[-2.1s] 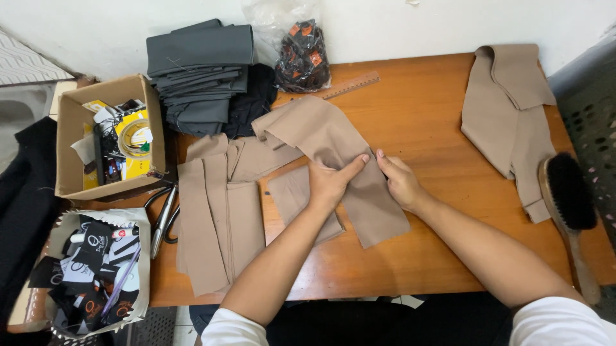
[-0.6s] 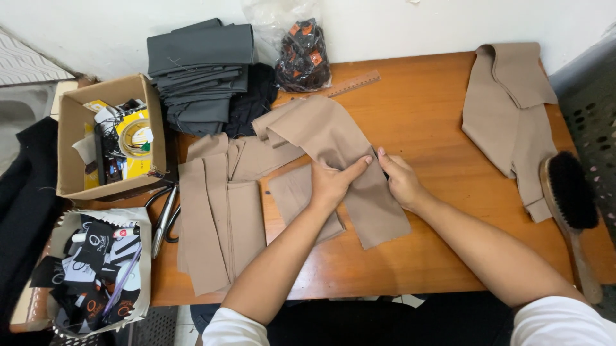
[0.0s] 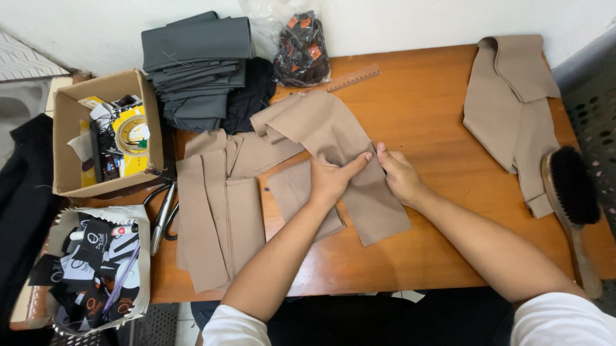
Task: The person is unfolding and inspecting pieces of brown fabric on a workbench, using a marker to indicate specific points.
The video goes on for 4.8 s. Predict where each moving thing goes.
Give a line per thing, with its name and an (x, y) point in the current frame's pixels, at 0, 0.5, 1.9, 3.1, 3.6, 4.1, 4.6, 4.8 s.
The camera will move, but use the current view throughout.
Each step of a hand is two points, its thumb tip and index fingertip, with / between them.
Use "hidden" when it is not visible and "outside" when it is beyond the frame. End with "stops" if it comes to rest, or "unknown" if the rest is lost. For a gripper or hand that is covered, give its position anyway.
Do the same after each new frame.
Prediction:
long brown fabric strip: (338, 140) (344, 155) (336, 141) stops
black thread snips: (375, 151) (376, 155) hidden hidden (382, 170) stops
left hand: (377, 156)/(346, 136) (347, 142)/(334, 125) (366, 151)/(341, 130) (369, 151)/(349, 132) (372, 155)/(351, 134) stops

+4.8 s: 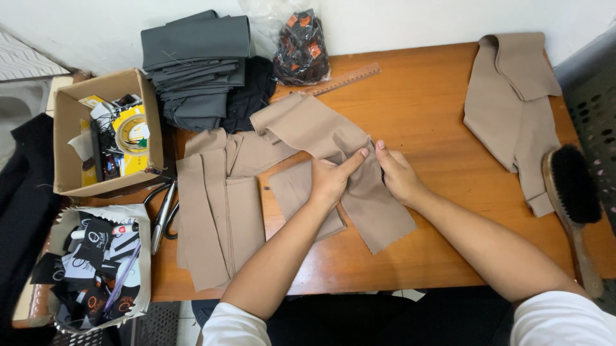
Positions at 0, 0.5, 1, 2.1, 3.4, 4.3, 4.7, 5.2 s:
long brown fabric strip: (340, 141) (339, 140) (339, 142) (349, 156) (337, 147) (331, 139) (331, 138) (326, 136)
black thread snips: (381, 168) (381, 168) hidden (419, 132) (414, 145) (425, 135) (430, 133) (430, 135)
left hand: (376, 152)/(354, 131) (374, 150)/(351, 131) (373, 152)/(352, 132) (325, 131)/(357, 116) (291, 121)/(330, 102) (268, 113)/(308, 104) (376, 177)/(362, 136) (372, 162)/(355, 132)
right hand: (377, 135)/(362, 168) (370, 136)/(363, 167) (379, 142)/(369, 172) (410, 118)/(408, 141) (388, 169)/(416, 162) (386, 154)/(420, 153) (387, 153)/(421, 151) (394, 136)/(423, 148)

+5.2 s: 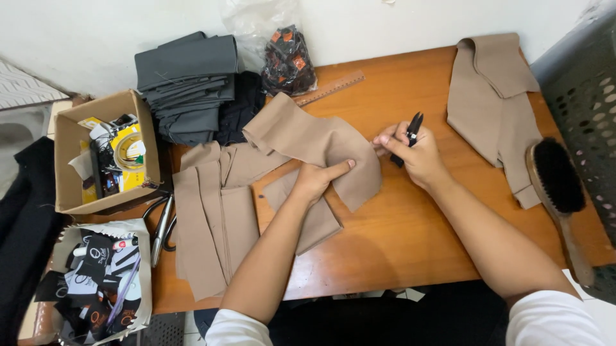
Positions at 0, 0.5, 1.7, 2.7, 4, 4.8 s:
black thread snips: (411, 135) (377, 160) (373, 165) stops
right hand: (377, 137)/(405, 147) (374, 143)/(373, 167) (367, 148)/(371, 172) stops

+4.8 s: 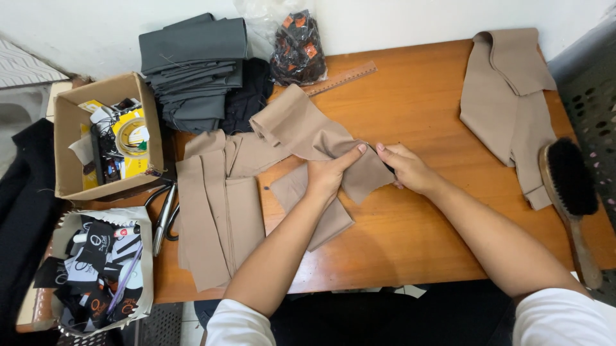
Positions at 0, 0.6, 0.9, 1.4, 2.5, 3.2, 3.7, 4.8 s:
long brown fabric strip: (318, 136) (319, 135) (327, 138) (336, 145) (340, 136) stops
black thread snips: (382, 160) (390, 150) (406, 139) (414, 164) (397, 137) (396, 135) (395, 137) (401, 133)
left hand: (374, 148)/(357, 136) (362, 139)/(338, 126) (332, 147)/(329, 134) (303, 134)/(324, 99) (373, 160)/(359, 130) (371, 158)/(354, 130) (368, 163)/(356, 134) (365, 145)/(355, 124)
right hand: (377, 144)/(378, 171) (391, 132)/(377, 151) (384, 152)/(389, 150) (408, 183)/(409, 183) (373, 147)/(373, 143) (379, 140)/(378, 140) (377, 147)/(376, 143) (380, 137)/(380, 134)

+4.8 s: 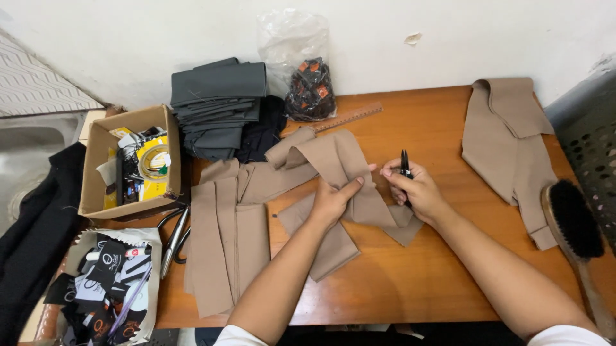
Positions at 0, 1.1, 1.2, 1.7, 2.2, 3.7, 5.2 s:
long brown fabric strip: (345, 171) (355, 180) (355, 180) (353, 182) (352, 185) (352, 187) (357, 192)
black thread snips: (405, 170) (431, 161) (432, 160) (412, 164) (401, 183) (395, 178) (443, 155)
left hand: (372, 180)/(363, 160) (355, 193)/(353, 169) (353, 195)/(351, 170) (348, 189)/(348, 160) (346, 181)/(338, 162) (371, 183)/(355, 165) (352, 180)/(347, 168)
right hand: (386, 172)/(385, 170) (421, 147)/(418, 146) (422, 145)/(420, 143) (396, 164)/(389, 163) (382, 198)/(382, 193) (374, 182)/(376, 178) (436, 139)/(433, 130)

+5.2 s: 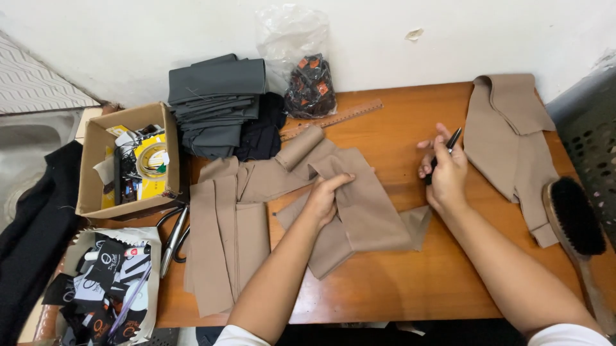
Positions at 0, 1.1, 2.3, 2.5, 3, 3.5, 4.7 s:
long brown fabric strip: (358, 190) (351, 182) (341, 171) stops
black thread snips: (445, 153) (409, 173) (399, 183) (394, 182) (386, 183) (380, 182) (379, 183)
left hand: (353, 178)/(348, 165) (321, 158)/(328, 152) (372, 183)/(358, 161) (372, 181)/(357, 158) (371, 180)/(362, 164) (370, 180)/(362, 168) (371, 181)/(363, 170)
right hand: (439, 136)/(435, 127) (386, 186)/(390, 177) (372, 185)/(381, 170) (387, 177)/(378, 180) (381, 181)/(375, 186) (378, 184)/(378, 186) (376, 187)/(379, 186)

